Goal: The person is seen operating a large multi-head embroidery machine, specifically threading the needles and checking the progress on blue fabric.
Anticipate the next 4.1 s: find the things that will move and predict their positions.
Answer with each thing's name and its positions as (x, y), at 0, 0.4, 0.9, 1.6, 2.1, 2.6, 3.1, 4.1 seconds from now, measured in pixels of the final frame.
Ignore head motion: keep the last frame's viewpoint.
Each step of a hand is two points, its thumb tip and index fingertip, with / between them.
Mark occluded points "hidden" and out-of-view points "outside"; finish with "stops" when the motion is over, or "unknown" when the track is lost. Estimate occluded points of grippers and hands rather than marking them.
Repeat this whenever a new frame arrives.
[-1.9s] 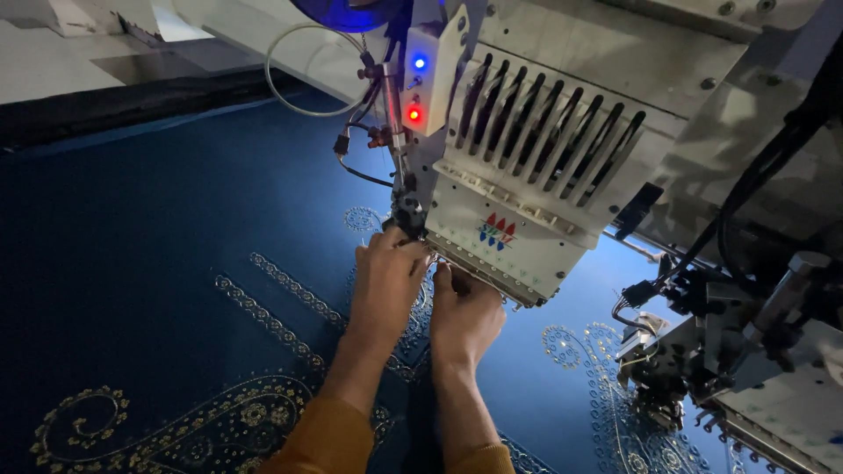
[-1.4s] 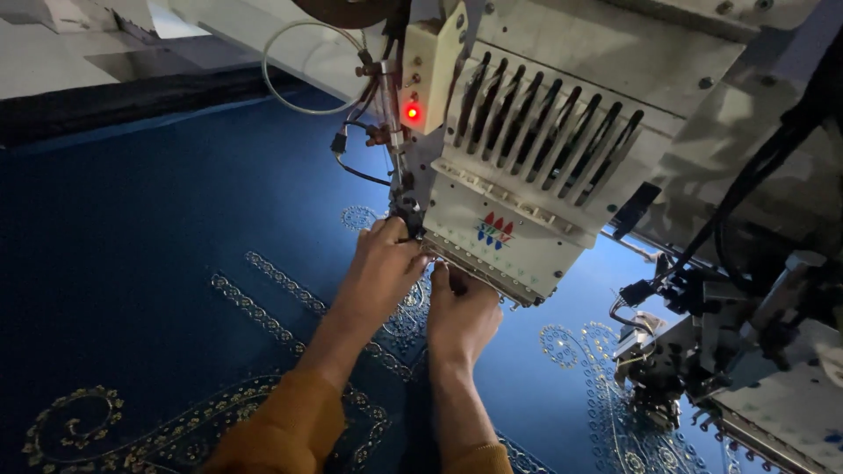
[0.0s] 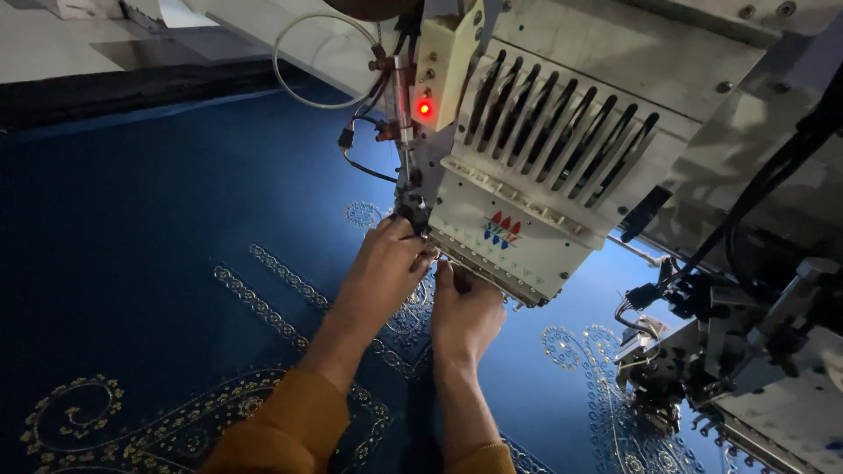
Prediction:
thin embroidery thread: (437, 257) (435, 256) (437, 257) (437, 257) (436, 256) (430, 260) (370, 248) (329, 267)
left hand: (430, 256)/(425, 258) (426, 257)/(432, 256) (425, 260)/(420, 259) (426, 256)/(427, 253) (425, 259)/(427, 256) (417, 256)/(417, 253) (314, 246)/(317, 246) (227, 270)/(233, 272)
right hand: (442, 266)/(443, 269) (445, 268)/(445, 267) (442, 267)/(443, 266) (445, 264)/(445, 264) (441, 266)/(444, 265) (446, 280)/(443, 264) (435, 290)/(446, 259) (444, 287)/(431, 272)

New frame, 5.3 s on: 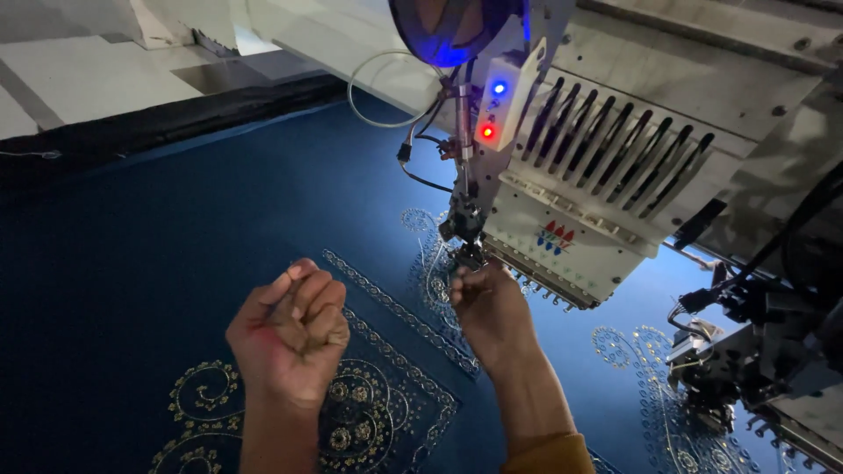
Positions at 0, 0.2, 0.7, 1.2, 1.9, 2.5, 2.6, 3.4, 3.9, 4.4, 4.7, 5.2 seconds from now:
thin embroidery thread: (382, 269) (386, 269) (401, 273) (421, 289) (498, 220) (481, 261) (495, 260) (489, 250) (487, 244) (495, 246) (497, 247) (489, 248)
left hand: (289, 287)/(290, 282) (294, 290)/(297, 286) (312, 289)/(312, 291) (379, 281)/(383, 285) (517, 183)/(496, 173) (468, 254)/(485, 250) (509, 242)/(512, 233) (480, 252)/(482, 265) (474, 247)/(481, 256) (468, 256)/(476, 257) (483, 260)/(485, 264) (483, 254)/(480, 260)
right hand: (469, 289)/(487, 277) (471, 298)/(493, 261) (525, 273)/(522, 266) (475, 304)/(472, 313) (494, 303)/(501, 323) (496, 287)/(475, 296) (498, 324)/(472, 333) (506, 258)/(498, 257) (504, 237)/(501, 244) (528, 237)/(520, 230) (528, 235)/(522, 228) (508, 245)/(504, 244)

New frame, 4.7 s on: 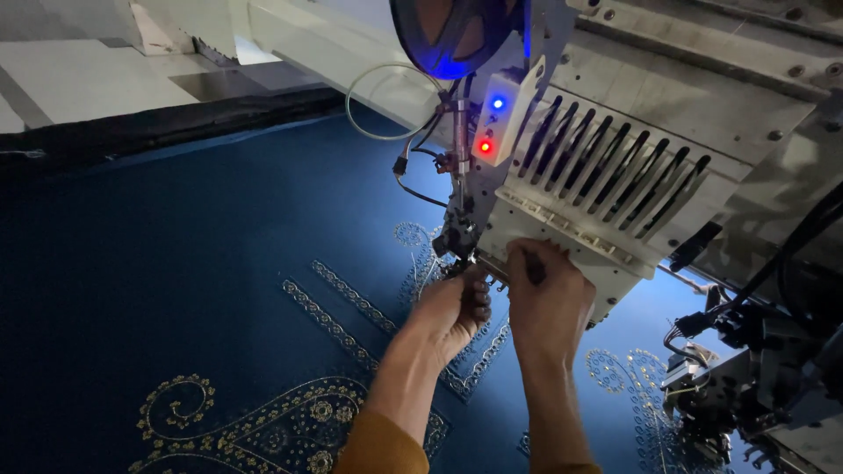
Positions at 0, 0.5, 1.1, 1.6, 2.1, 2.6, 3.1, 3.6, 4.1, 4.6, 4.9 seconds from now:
thin embroidery thread: (490, 261) (482, 262) (481, 305) (469, 303) (463, 289) (456, 280) (456, 273) (454, 272) (453, 271) (457, 264) (464, 270)
left hand: (476, 273)/(477, 277) (475, 268)/(472, 274) (466, 320)/(457, 344) (479, 278)/(480, 274) (447, 276)/(444, 279) (447, 260)/(446, 259) (445, 255)/(442, 257) (445, 255)/(443, 258) (443, 255)/(439, 255) (447, 251)/(444, 251) (451, 253)/(449, 253)
right hand: (521, 249)/(515, 242) (501, 258)/(497, 258) (496, 300)/(490, 301) (476, 348)/(454, 348) (489, 302)/(481, 300) (478, 317)/(467, 308) (484, 314)/(474, 305) (484, 318)/(469, 309) (486, 313)/(472, 305) (491, 304)/(488, 281) (481, 292)/(475, 279)

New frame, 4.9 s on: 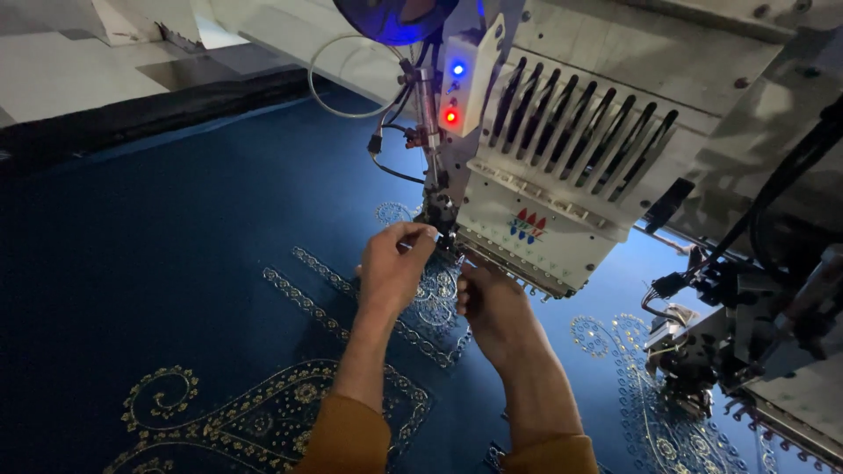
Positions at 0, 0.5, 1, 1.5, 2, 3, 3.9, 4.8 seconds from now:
thin embroidery thread: (447, 248) (436, 262) hidden hidden hidden hidden (433, 263) (436, 269)
left hand: (431, 231)/(430, 231) (438, 234)/(436, 231) (390, 164)/(400, 166) (389, 136)/(412, 138) (381, 133)/(389, 126) (446, 306)/(445, 306) (417, 251)/(415, 256) (426, 259)/(429, 255)
right hand: (466, 269)/(461, 256) (429, 291)/(451, 318) (412, 319)/(404, 326) (414, 315)/(414, 326) (408, 325)/(412, 333) (457, 221)/(440, 191) (442, 272)/(440, 276) (437, 277)/(442, 276)

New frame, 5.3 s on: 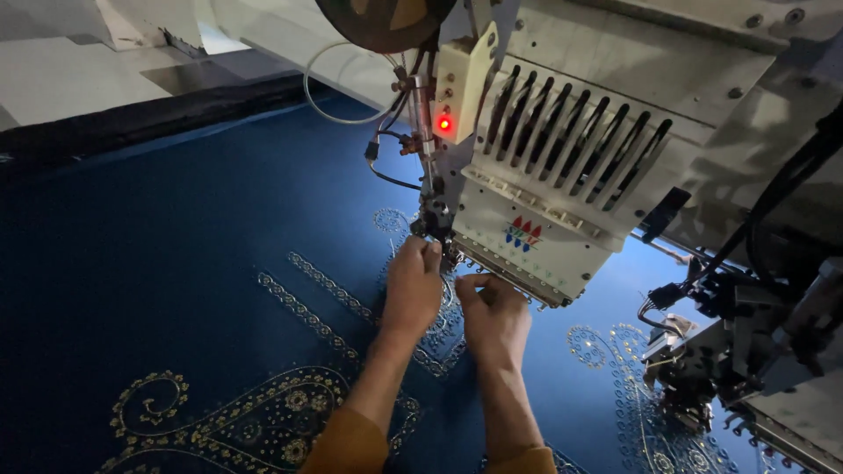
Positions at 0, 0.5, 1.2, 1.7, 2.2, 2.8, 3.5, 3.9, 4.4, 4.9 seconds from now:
left hand: (436, 243)/(438, 255) (438, 262)/(451, 251) (441, 264)/(453, 252) (441, 266)/(453, 252) (442, 267)/(455, 250) (440, 266)/(453, 248) (439, 273)/(459, 250) (443, 278)/(451, 253) (436, 277)/(456, 263) (438, 277)/(458, 259)

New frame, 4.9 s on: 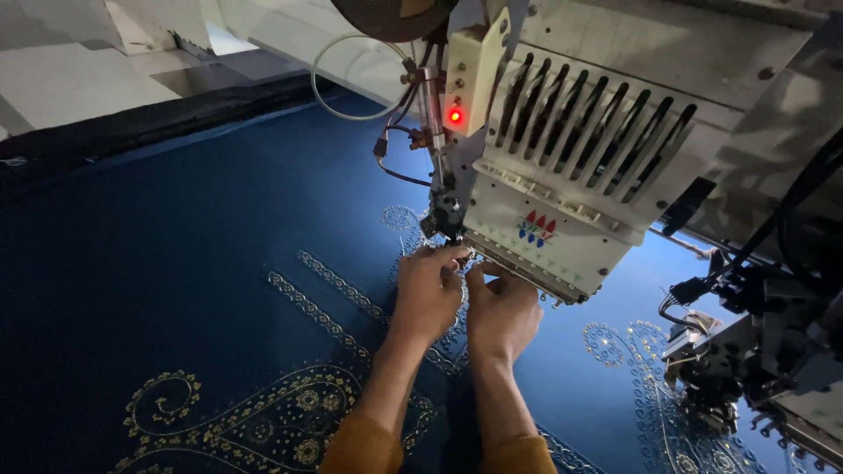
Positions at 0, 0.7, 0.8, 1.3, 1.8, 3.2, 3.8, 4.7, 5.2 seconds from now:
thin embroidery thread: (469, 262) (471, 260) (470, 259) (469, 259) (469, 259) (468, 261) (472, 270) (422, 242) (453, 279)
left hand: (451, 273)/(470, 255) (463, 262)/(462, 249) (462, 264)/(460, 254) (466, 260)/(454, 259) (461, 250)/(457, 256) (462, 253)/(459, 253) (478, 264)/(458, 250) (404, 221)/(412, 224) (437, 298)/(430, 318)
right hand: (476, 270)/(474, 278) (482, 263)/(482, 271) (481, 263)/(484, 269) (475, 276)/(484, 266) (479, 275)/(486, 265) (478, 278)/(483, 266) (473, 285)/(477, 267) (470, 286)/(471, 265) (468, 269)/(458, 285)

